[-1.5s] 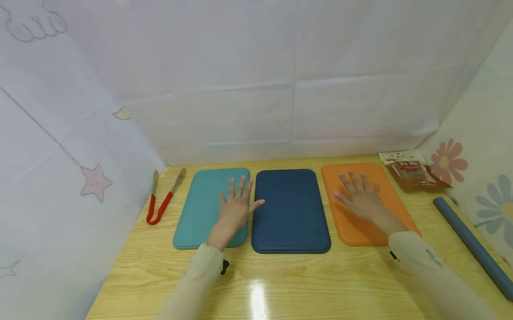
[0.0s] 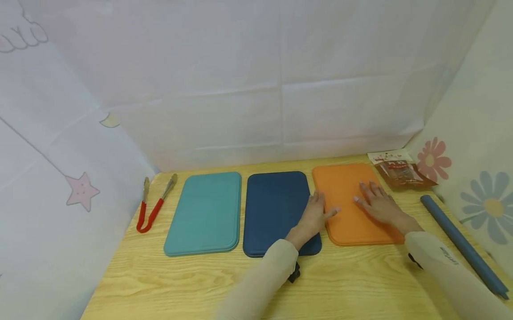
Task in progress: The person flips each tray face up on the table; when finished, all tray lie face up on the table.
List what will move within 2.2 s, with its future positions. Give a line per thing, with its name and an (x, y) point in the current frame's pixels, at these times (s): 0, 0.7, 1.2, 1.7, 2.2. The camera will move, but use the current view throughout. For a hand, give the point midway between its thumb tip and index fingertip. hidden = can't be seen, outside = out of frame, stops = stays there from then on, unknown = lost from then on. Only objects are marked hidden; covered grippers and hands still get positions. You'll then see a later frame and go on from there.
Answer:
orange tray: (356, 203) (358, 203) (359, 202) (364, 197) (365, 196)
left hand: (325, 199) (330, 212) (331, 213) (332, 210) (346, 228)
right hand: (351, 191) (359, 194) (372, 186) (383, 172) (382, 165)

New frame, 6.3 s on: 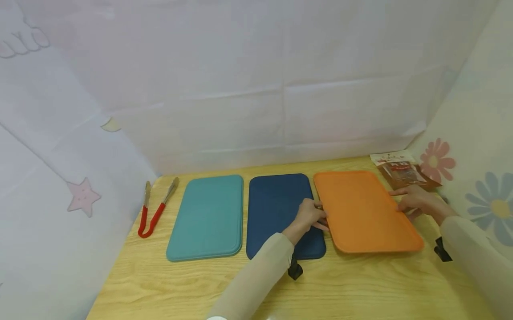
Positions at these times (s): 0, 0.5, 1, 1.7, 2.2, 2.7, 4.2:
dark blue tray: (284, 214) (284, 214) (284, 214) (284, 215) (284, 215) (284, 212) (282, 202)
left hand: (321, 210) (322, 214) (310, 203) (259, 210) (253, 213) (253, 211) (267, 244)
right hand: (387, 202) (387, 201) (367, 191) (303, 200) (301, 201) (308, 193) (291, 165)

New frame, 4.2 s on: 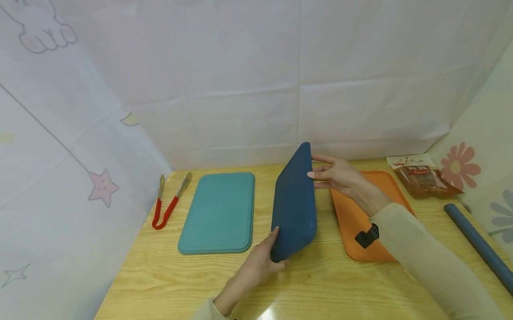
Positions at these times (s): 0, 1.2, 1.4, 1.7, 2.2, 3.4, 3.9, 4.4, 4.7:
dark blue tray: (293, 202) (280, 198) (279, 197) (277, 199) (278, 203) (286, 214) (294, 213) stops
left hand: (277, 243) (277, 220) (276, 220) (269, 218) (256, 214) (242, 198) (250, 207) (252, 208) (252, 213)
right hand: (304, 165) (276, 157) (277, 159) (287, 187) (292, 208) (310, 206) (320, 199) stops

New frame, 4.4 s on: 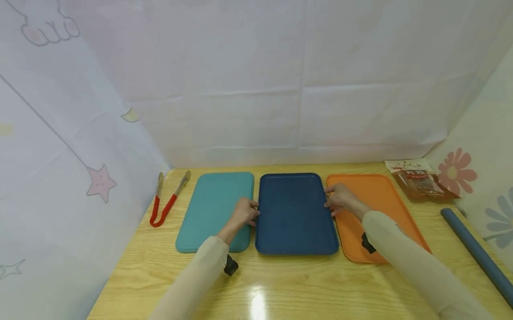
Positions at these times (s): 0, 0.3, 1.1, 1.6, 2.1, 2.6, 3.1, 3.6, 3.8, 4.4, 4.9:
left hand: (252, 208) (252, 212) (196, 204) (183, 215) (185, 214) (186, 214) (186, 214) (186, 212) (187, 213) (189, 230) (197, 245)
right hand: (318, 198) (318, 198) (284, 194) (241, 199) (235, 211) (238, 196) (239, 194) (239, 189) (238, 188) (236, 181) (228, 175)

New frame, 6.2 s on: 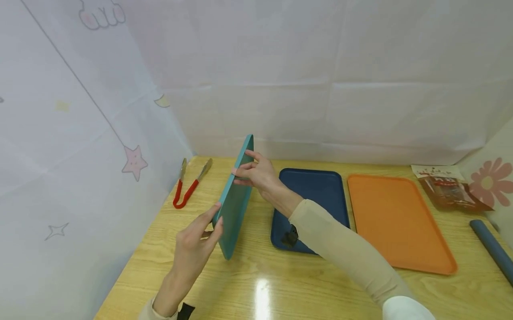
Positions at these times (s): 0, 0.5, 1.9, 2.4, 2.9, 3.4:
teal tray: (235, 198) (232, 197) (223, 207) (228, 209) (231, 208) hidden
left hand: (214, 214) (206, 212) (175, 200) (184, 205) (192, 211) unknown
right hand: (232, 161) (239, 179) (253, 204) (258, 198) (259, 190) unknown

